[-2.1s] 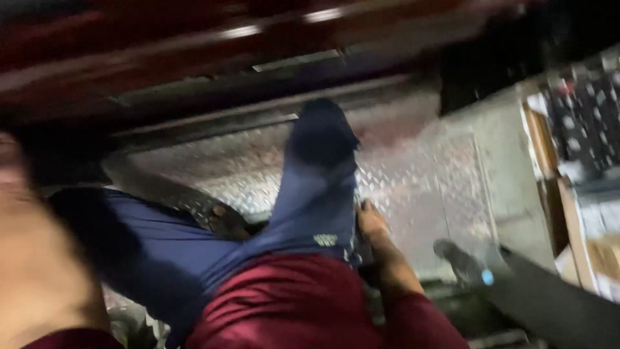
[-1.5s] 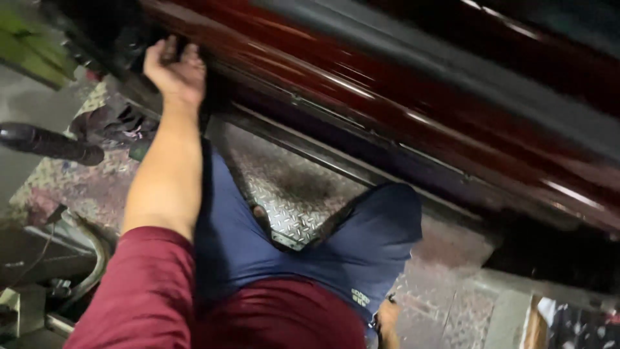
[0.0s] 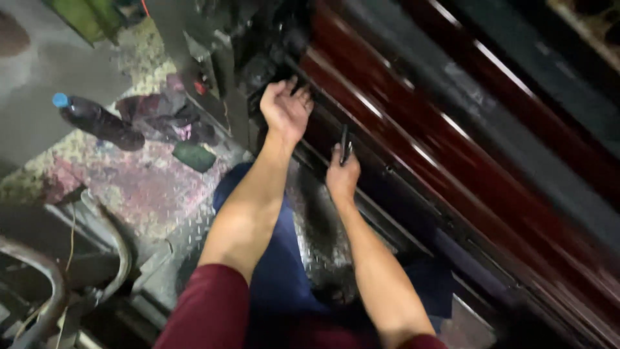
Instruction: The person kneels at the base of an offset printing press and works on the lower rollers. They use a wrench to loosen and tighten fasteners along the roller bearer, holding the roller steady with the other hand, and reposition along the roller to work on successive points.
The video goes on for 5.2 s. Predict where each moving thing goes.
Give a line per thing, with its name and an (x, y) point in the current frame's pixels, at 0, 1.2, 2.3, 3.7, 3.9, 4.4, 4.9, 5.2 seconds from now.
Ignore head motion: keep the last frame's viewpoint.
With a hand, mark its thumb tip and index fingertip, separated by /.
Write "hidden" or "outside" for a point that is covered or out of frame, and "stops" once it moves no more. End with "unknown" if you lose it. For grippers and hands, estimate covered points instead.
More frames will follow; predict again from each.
dark metal rod tool: (345, 146) (336, 153) (395, 235) outside outside stops
small green wrench: hidden hidden hidden hidden outside (437, 226) (403, 216) (414, 231)
left hand: (284, 89)/(295, 85) (309, 109)/(296, 96) (349, 148)/(338, 132) (417, 205)/(407, 194) (410, 207)/(404, 195) (406, 202)/(416, 198) (381, 190)/(384, 185) (382, 194)/(381, 188)
right hand: (340, 147)/(340, 152) (332, 155)/(333, 161) (390, 233)/(381, 237) outside outside (443, 233)/(434, 233) (415, 211)/(410, 209) (418, 222)/(409, 220)

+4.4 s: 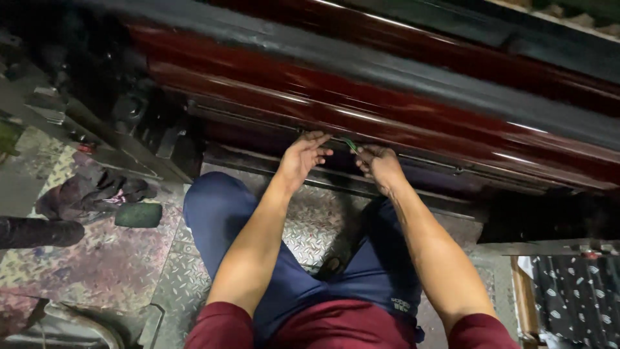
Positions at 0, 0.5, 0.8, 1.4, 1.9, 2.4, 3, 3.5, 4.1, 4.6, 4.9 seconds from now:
small green wrench: (351, 146) (318, 154) (336, 162) (388, 209) (436, 235) (433, 245) (433, 250) (427, 252) (429, 251) (426, 253) (429, 256)
left hand: (312, 141)/(321, 133) (290, 143)/(291, 137) (293, 145)/(290, 141) (339, 145)/(323, 138) (340, 139)/(324, 133) (337, 138)/(320, 130) (345, 140)/(326, 133) (337, 141)/(320, 134) (340, 141)/(321, 135) (342, 143)/(324, 137) (337, 143)/(320, 137)
right hand: (358, 149)/(352, 154) (325, 144)/(320, 145) (334, 152)/(328, 155) (389, 199)/(382, 199) (442, 228)/(438, 227) (441, 235)/(434, 235) (439, 242)/(432, 238) (435, 245)/(427, 243) (434, 243)/(426, 241) (434, 245)/(426, 243) (437, 249)/(429, 247)

